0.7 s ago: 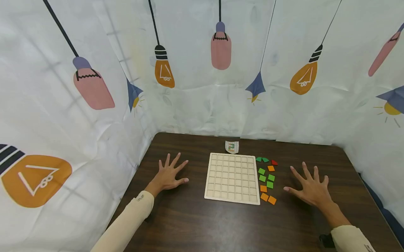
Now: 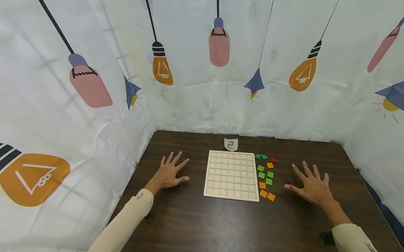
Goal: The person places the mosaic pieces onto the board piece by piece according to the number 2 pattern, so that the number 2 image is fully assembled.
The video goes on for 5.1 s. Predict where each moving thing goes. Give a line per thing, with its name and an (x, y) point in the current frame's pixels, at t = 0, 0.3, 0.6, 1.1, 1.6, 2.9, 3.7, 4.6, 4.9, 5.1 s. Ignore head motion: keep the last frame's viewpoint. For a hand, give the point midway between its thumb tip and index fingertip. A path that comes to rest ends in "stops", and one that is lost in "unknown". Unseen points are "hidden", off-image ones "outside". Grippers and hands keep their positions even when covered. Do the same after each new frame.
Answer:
left hand: (181, 170) (186, 172) (193, 174) (201, 179) (205, 183) unknown
right hand: (286, 176) (284, 177) (279, 173) (272, 168) (266, 164) (260, 158) (259, 158) (258, 159) (256, 157) (253, 158)

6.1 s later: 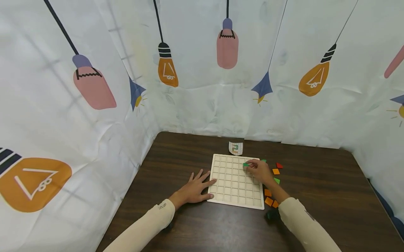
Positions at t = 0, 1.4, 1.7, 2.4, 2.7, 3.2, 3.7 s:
right hand: (240, 167) (237, 169) (236, 168) (236, 168) (236, 168) (241, 168) (251, 173)

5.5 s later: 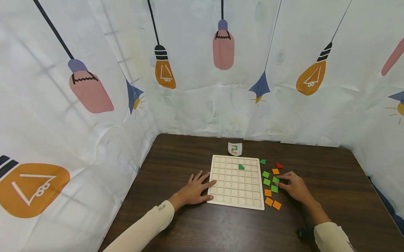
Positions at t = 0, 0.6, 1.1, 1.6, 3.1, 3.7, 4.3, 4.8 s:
light green square mosaic piece: (276, 180) (276, 180) (276, 180) (276, 177) (248, 168) (241, 166) (237, 166) (235, 166)
right hand: (272, 182) (272, 182) (272, 180) (270, 178) (243, 170) (236, 167) (232, 168) (230, 167)

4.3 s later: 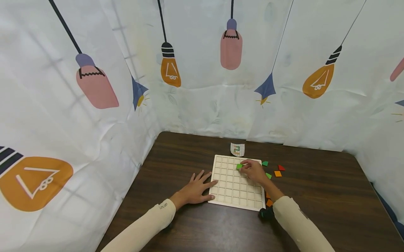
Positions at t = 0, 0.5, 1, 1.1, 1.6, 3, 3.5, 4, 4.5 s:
right hand: (235, 168) (233, 168) (233, 168) (232, 168) (232, 168) (266, 173) (273, 175) stops

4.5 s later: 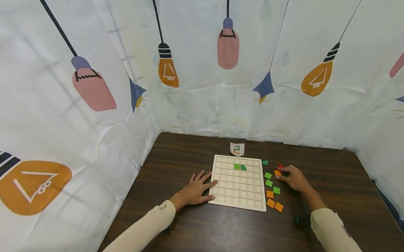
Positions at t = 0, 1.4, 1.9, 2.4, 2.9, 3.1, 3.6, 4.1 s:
orange square mosaic piece: (278, 173) (279, 174) (278, 174) (275, 172) (264, 170) (259, 170) (248, 169) (238, 168)
right hand: (273, 174) (273, 176) (272, 176) (269, 174) (260, 172) (254, 172) (243, 172) (233, 170)

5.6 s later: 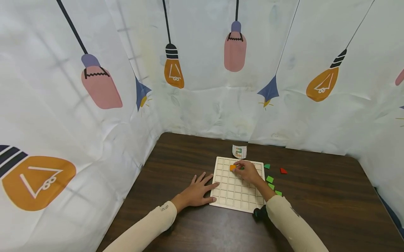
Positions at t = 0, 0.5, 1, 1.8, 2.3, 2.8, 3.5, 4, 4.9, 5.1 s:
right hand: (228, 169) (227, 170) (228, 170) (241, 171) (258, 175) (266, 179) stops

